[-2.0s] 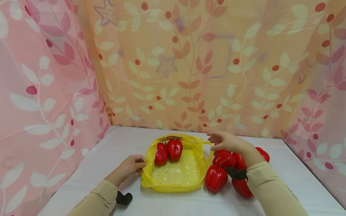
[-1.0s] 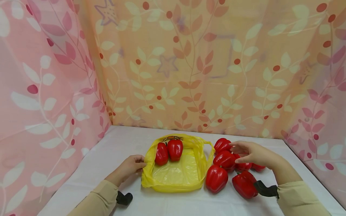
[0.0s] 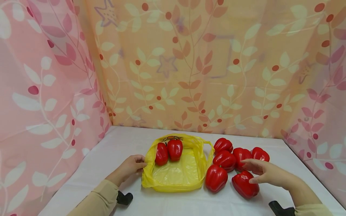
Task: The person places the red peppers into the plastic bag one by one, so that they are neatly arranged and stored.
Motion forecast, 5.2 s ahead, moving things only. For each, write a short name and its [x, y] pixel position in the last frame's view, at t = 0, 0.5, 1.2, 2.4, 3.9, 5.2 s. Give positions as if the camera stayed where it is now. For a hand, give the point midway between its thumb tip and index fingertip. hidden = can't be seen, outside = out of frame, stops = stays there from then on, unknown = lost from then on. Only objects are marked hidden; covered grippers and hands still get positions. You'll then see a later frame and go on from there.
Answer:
red bell pepper: [245, 185] [245, 185] [246, 185] [245, 183] [214, 149] [191, 146]
right hand: [246, 172] [246, 179] [248, 182] [247, 181] [216, 149] [191, 146]

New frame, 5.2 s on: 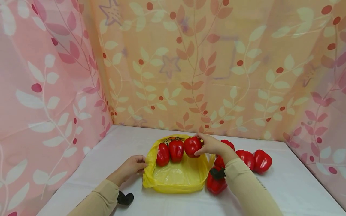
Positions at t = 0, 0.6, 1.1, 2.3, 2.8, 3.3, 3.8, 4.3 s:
right hand: [193, 147] [192, 147] [191, 148] [192, 147] [194, 145] [201, 142] [207, 145] [211, 153]

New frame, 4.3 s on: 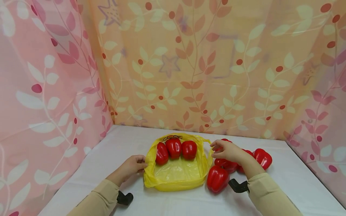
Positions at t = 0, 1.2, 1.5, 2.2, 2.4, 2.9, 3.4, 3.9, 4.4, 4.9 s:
red bell pepper: [218, 179] [218, 181] [217, 182] [216, 186] [216, 188] [216, 186] [215, 183] [217, 178] [215, 164] [204, 156]
right hand: [211, 153] [220, 173] [219, 176] [218, 179] [218, 183] [216, 183] [217, 182] [219, 178] [218, 165] [206, 155]

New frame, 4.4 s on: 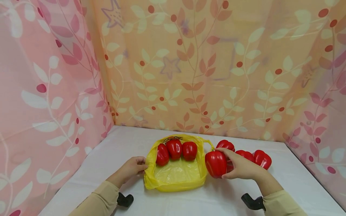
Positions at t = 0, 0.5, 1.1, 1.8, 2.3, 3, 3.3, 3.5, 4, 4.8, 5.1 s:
red bell pepper: [216, 164] [205, 155] [187, 153] [170, 160] [168, 166] [164, 173] stops
right hand: [218, 165] [206, 155] [186, 152] [170, 161] [168, 166] [165, 173] [164, 173] [165, 172] [165, 171] [175, 161] [182, 156]

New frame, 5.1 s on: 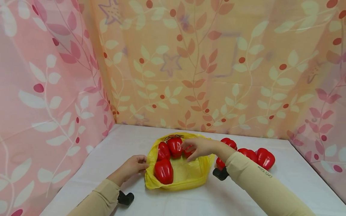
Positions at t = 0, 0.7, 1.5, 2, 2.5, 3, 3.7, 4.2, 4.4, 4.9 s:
red bell pepper: [221, 163] [221, 163] [221, 163] [228, 162] [227, 166] [227, 169] [227, 169] [226, 169] [223, 168] [222, 168]
right hand: [183, 156] [203, 152] [223, 155] [226, 158] [226, 161] [225, 162] [227, 167] [227, 169] [227, 168] [224, 168]

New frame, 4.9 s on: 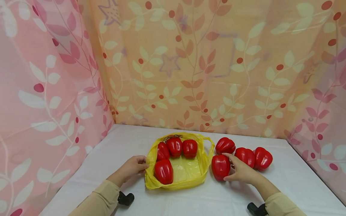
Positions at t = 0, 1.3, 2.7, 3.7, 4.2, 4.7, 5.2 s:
red bell pepper: [221, 167] [209, 153] [182, 166] stops
right hand: [223, 167] [211, 153] [182, 165] [180, 166] [182, 164] [187, 157] [200, 148]

